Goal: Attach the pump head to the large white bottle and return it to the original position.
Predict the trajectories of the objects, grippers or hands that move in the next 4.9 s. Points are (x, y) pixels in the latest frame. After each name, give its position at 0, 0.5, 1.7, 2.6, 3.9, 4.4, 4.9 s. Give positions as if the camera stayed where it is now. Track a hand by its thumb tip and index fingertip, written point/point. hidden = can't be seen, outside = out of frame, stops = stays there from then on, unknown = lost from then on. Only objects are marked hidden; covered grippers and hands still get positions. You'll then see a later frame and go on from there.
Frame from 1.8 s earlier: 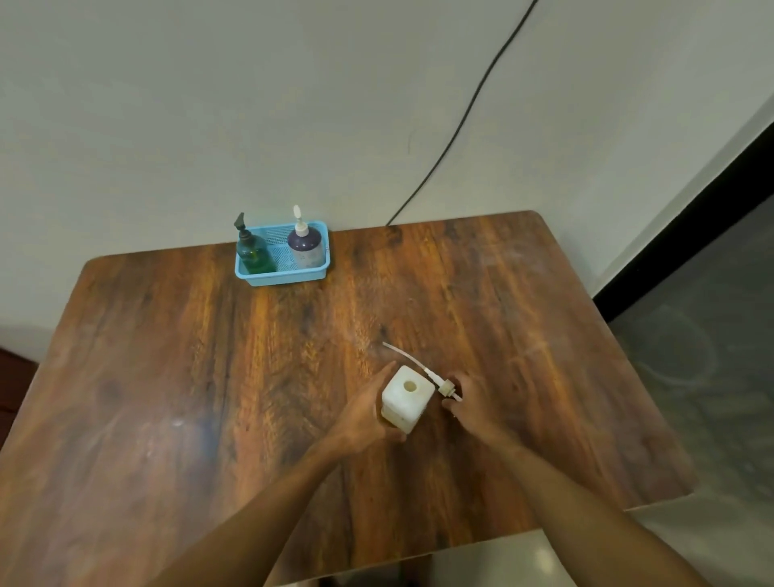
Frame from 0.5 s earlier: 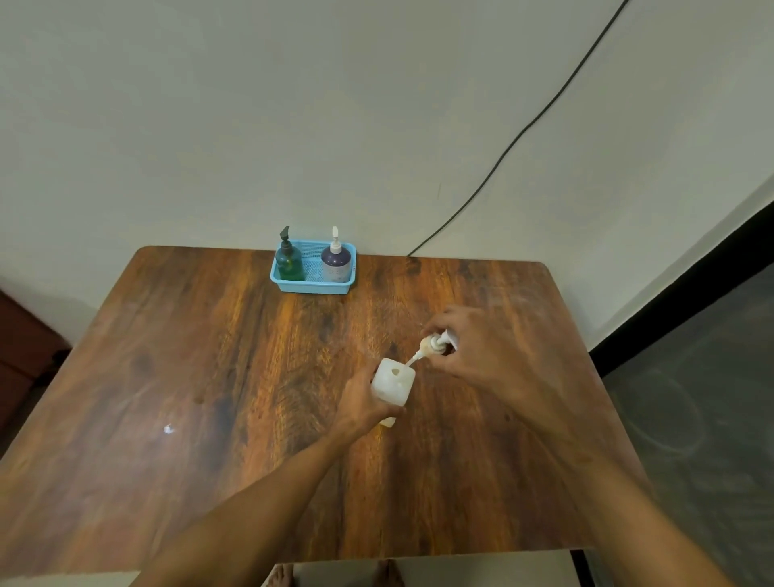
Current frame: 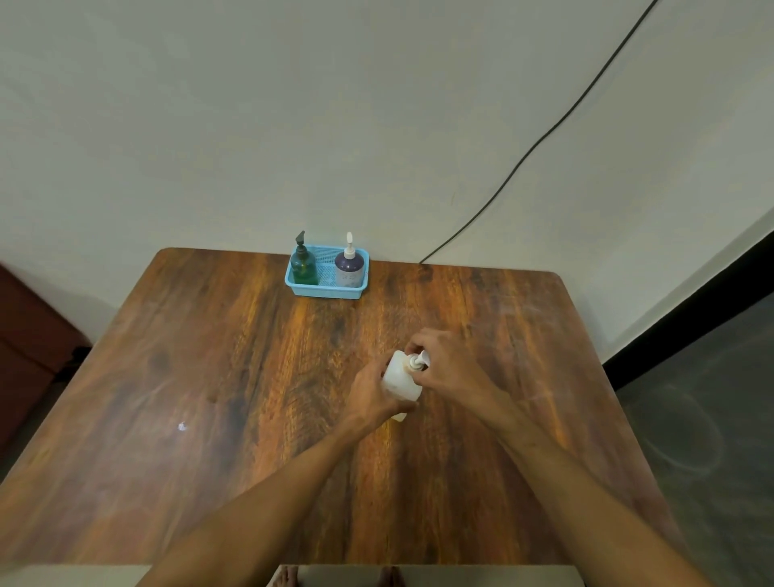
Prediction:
large white bottle: (402, 382) (400, 386) (396, 388) (401, 370) stops
white pump head: (417, 362) (413, 361) (402, 350) (412, 332) stops
left hand: (418, 407)/(403, 359) (419, 412)/(402, 363) (412, 408)/(398, 364) (416, 392)/(400, 345) (413, 387)/(405, 341) (415, 387)/(402, 342) (413, 389)/(403, 349)
right hand: (413, 377)/(408, 358) (411, 371)/(410, 364) (390, 375)/(399, 349) (391, 358)/(409, 316) (414, 345)/(405, 313) (405, 356)/(404, 302) (413, 352)/(404, 318)

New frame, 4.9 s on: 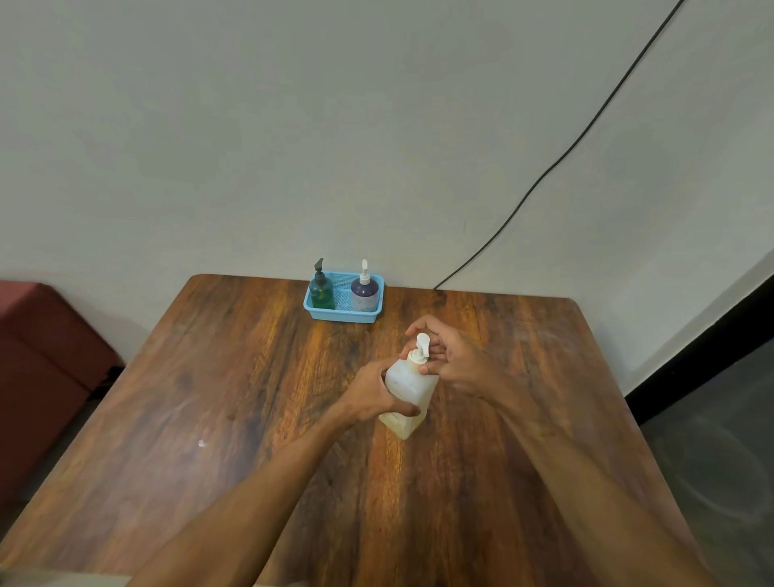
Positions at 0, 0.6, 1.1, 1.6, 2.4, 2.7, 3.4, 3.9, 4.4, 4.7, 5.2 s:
large white bottle: (409, 393) (406, 385) (405, 385) (402, 382) (402, 378) (401, 374) (400, 376) (402, 379) (412, 391) (419, 383) (440, 365)
white pump head: (420, 351) (420, 343) (417, 346) (415, 347) (411, 345) (410, 343) (409, 341) (408, 347) (417, 341) (428, 340) (445, 333)
left hand: (419, 411)/(412, 371) (421, 404)/(411, 354) (421, 405)/(411, 354) (420, 402)/(406, 353) (421, 398)/(403, 348) (419, 395)/(396, 342) (418, 393)/(395, 343) (414, 402)/(405, 351) (435, 392)/(398, 366) (431, 392)/(401, 368) (442, 372)/(430, 347)
right hand: (420, 373)/(411, 340) (405, 366)/(416, 335) (406, 367)/(412, 339) (408, 372)/(411, 342) (401, 366)/(411, 340) (398, 362)/(413, 337) (403, 359)/(412, 335) (399, 373)/(414, 333) (399, 416)/(420, 370) (406, 406)/(431, 361) (431, 384)/(449, 344)

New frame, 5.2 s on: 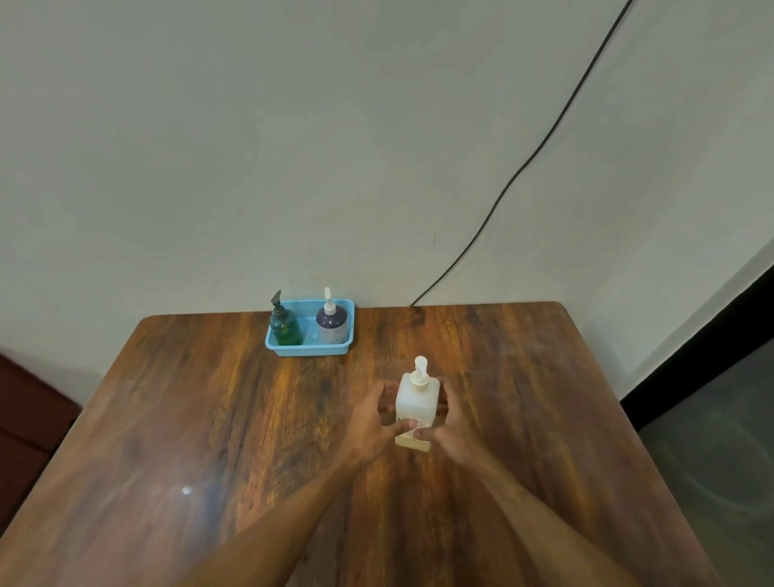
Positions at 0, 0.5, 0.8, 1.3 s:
large white bottle: (416, 410) (483, 331) (513, 310) (527, 303)
white pump head: (420, 372) (485, 305) (520, 284) (537, 276)
left hand: (419, 421)/(403, 391) (484, 340)/(473, 313) (512, 319)/(508, 293) (518, 313)/(517, 290)
right hand: (408, 434)/(425, 383) (483, 349)/(493, 308) (517, 321)/(529, 290) (526, 314)/(546, 283)

